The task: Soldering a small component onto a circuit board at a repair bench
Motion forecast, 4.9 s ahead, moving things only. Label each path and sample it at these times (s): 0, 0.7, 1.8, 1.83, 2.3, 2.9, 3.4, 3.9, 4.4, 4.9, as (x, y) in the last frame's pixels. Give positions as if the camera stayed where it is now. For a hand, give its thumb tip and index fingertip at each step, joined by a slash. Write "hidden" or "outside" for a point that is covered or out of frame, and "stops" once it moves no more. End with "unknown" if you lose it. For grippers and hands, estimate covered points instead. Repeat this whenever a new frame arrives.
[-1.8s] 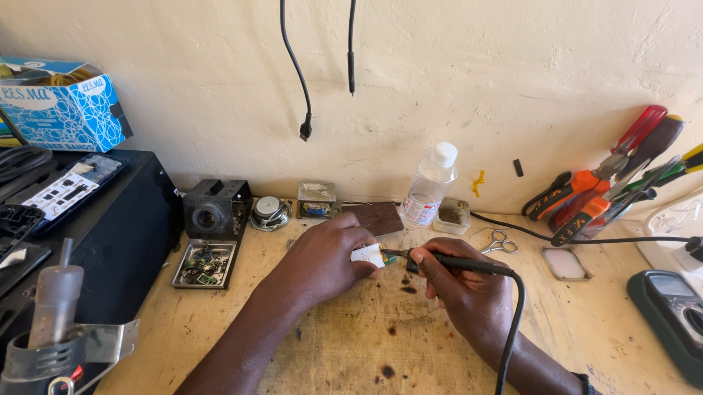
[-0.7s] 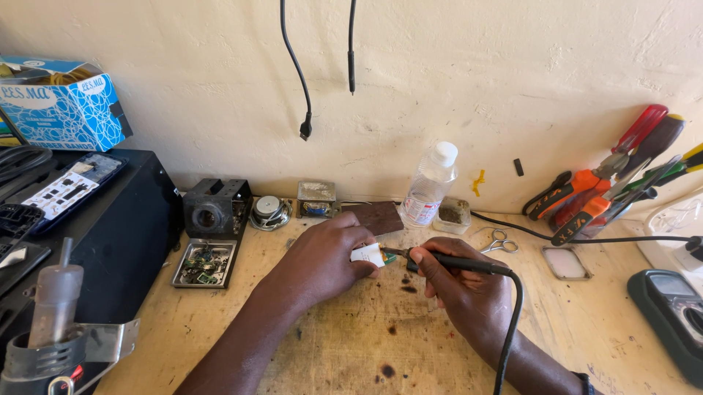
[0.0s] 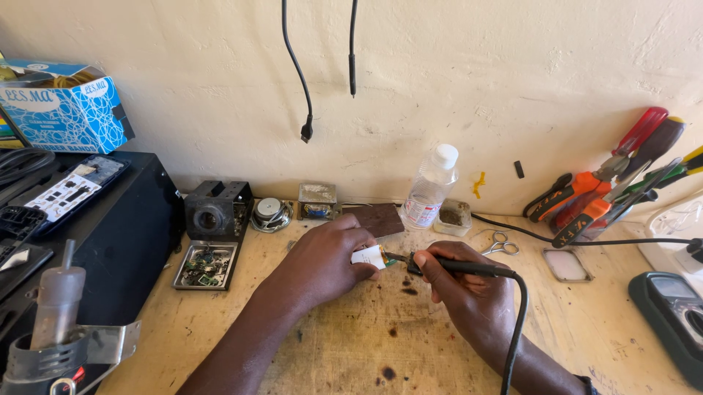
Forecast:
black soldering iron: (450, 266) (464, 254) (458, 255) (459, 255) (457, 252) (454, 250) (454, 251) (454, 252) stops
small coil of solder wire: (291, 245) (327, 246) hidden hidden hidden hidden hidden hidden hidden hidden
left hand: (380, 277)/(375, 243) (325, 244)/(339, 240) (361, 249)/(364, 250) (362, 249)/(365, 251) (368, 249)/(359, 257) (368, 250)/(361, 255) (369, 249)/(362, 255) (326, 243)/(330, 249) (383, 280)/(364, 242) (380, 279)/(363, 256)
right hand: (422, 255)/(421, 262) (440, 244)/(437, 250) (431, 244)/(432, 254) (432, 243)/(432, 253) (430, 240)/(431, 247) (429, 240)/(428, 244) (427, 241)/(427, 246) (427, 241)/(426, 248) (426, 244)/(426, 253) (428, 247)/(426, 262)

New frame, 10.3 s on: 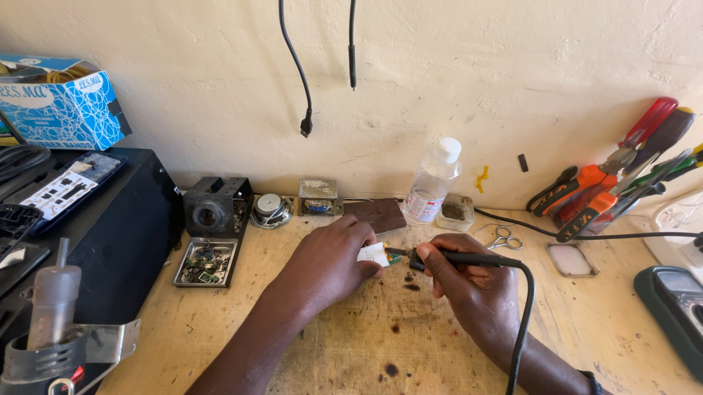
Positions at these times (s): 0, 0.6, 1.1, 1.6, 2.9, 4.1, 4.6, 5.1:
black soldering iron: (453, 257) (452, 256) (453, 256) (452, 256) (452, 258) (514, 198) (516, 198) (454, 225)
small green circuit board with white battery: (376, 255) (376, 255) (376, 255) (376, 255) (375, 254) (377, 256) (380, 255) (367, 240)
left hand: (378, 273)/(370, 247) (379, 272)/(371, 244) (380, 271)/(371, 244) (378, 272)/(371, 246) (379, 271)/(371, 245) (380, 269)/(371, 248) (365, 271)/(367, 257) (359, 260)/(357, 234)
right hand: (425, 248)/(424, 256) (425, 247)/(426, 252) (427, 246)/(426, 254) (425, 246)/(424, 254) (425, 249)/(425, 255) (492, 188)/(493, 193) (498, 188)/(498, 191) (425, 214)/(424, 225)

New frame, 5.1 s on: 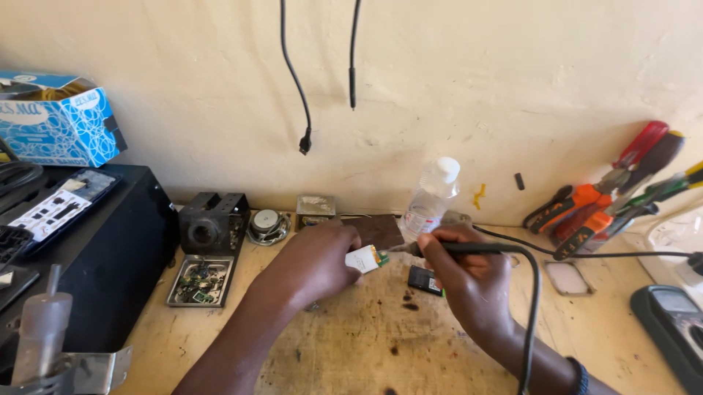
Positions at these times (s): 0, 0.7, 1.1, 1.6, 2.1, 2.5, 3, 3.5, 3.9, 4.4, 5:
black soldering iron: (454, 248) (451, 265) (447, 268) (445, 270) (441, 271) stops
left hand: (357, 280)/(355, 253) (358, 286)/(358, 269) (357, 288)/(358, 268) stops
right hand: (425, 236)/(424, 247) (422, 253)/(425, 261) (418, 256)/(419, 264) (415, 258)/(417, 270) (413, 258)/(415, 268) (411, 258)/(414, 264) (411, 259)/(411, 266) (412, 258)/(414, 265) (413, 261)/(414, 270) stops

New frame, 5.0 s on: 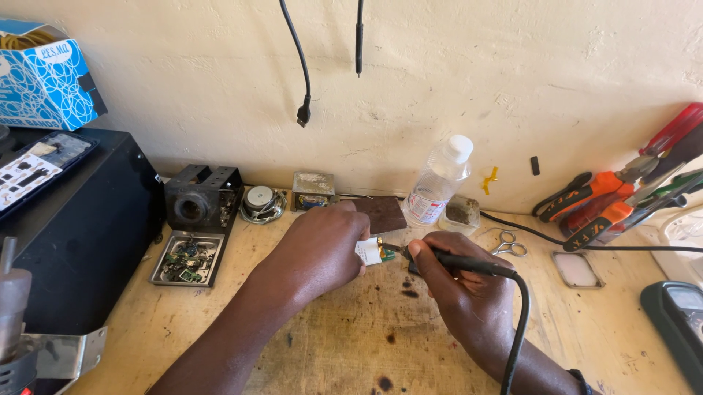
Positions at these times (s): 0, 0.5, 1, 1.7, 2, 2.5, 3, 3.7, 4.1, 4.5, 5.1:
black soldering iron: (447, 260) (450, 263) (461, 253) (466, 249) (471, 243) (468, 242) (464, 239) (460, 239) stops
small coil of solder wire: hidden hidden (303, 277) (303, 277) (319, 264) (368, 220) (372, 230) hidden hidden hidden hidden
left hand: (355, 266)/(359, 246) (354, 266)/(358, 246) (334, 236)/(341, 252) (281, 278)/(301, 267) (318, 296)/(348, 278) (368, 224)/(383, 225) (363, 231)/(368, 245) (363, 245)/(368, 253) stops
right hand: (418, 244)/(417, 256) (420, 247)/(420, 261) (433, 239)/(434, 245) (436, 233)/(433, 246) (444, 225)/(441, 237) (443, 225)/(439, 237) (440, 224)/(437, 236) stops

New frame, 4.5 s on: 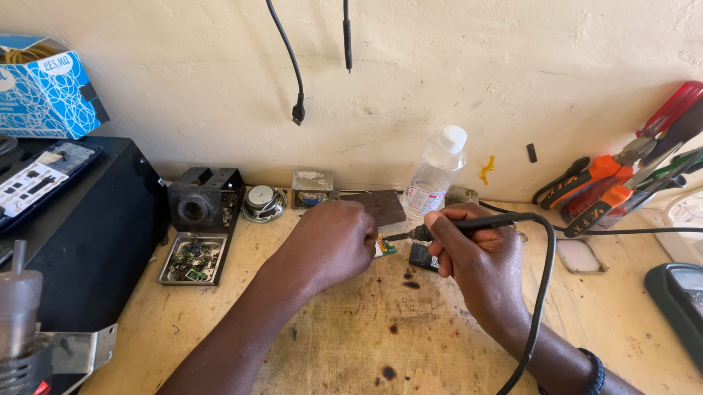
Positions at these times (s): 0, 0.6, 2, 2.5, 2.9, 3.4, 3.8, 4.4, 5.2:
black soldering iron: (454, 227) (452, 229) (451, 231) (449, 237) (446, 239) stops
small coil of solder wire: hidden hidden (343, 229) (289, 249) (241, 267) stops
left hand: (360, 242)/(366, 249) (362, 241)/(362, 248) (330, 228)/(338, 241) (346, 233)/(339, 241) (367, 263)/(348, 251) (364, 262)/(351, 247) (364, 264)/(354, 242) stops
right hand: (431, 213)/(428, 228) (429, 216)/(428, 227) (425, 220)/(423, 233) (424, 226)/(421, 236) (419, 229)/(420, 242) stops

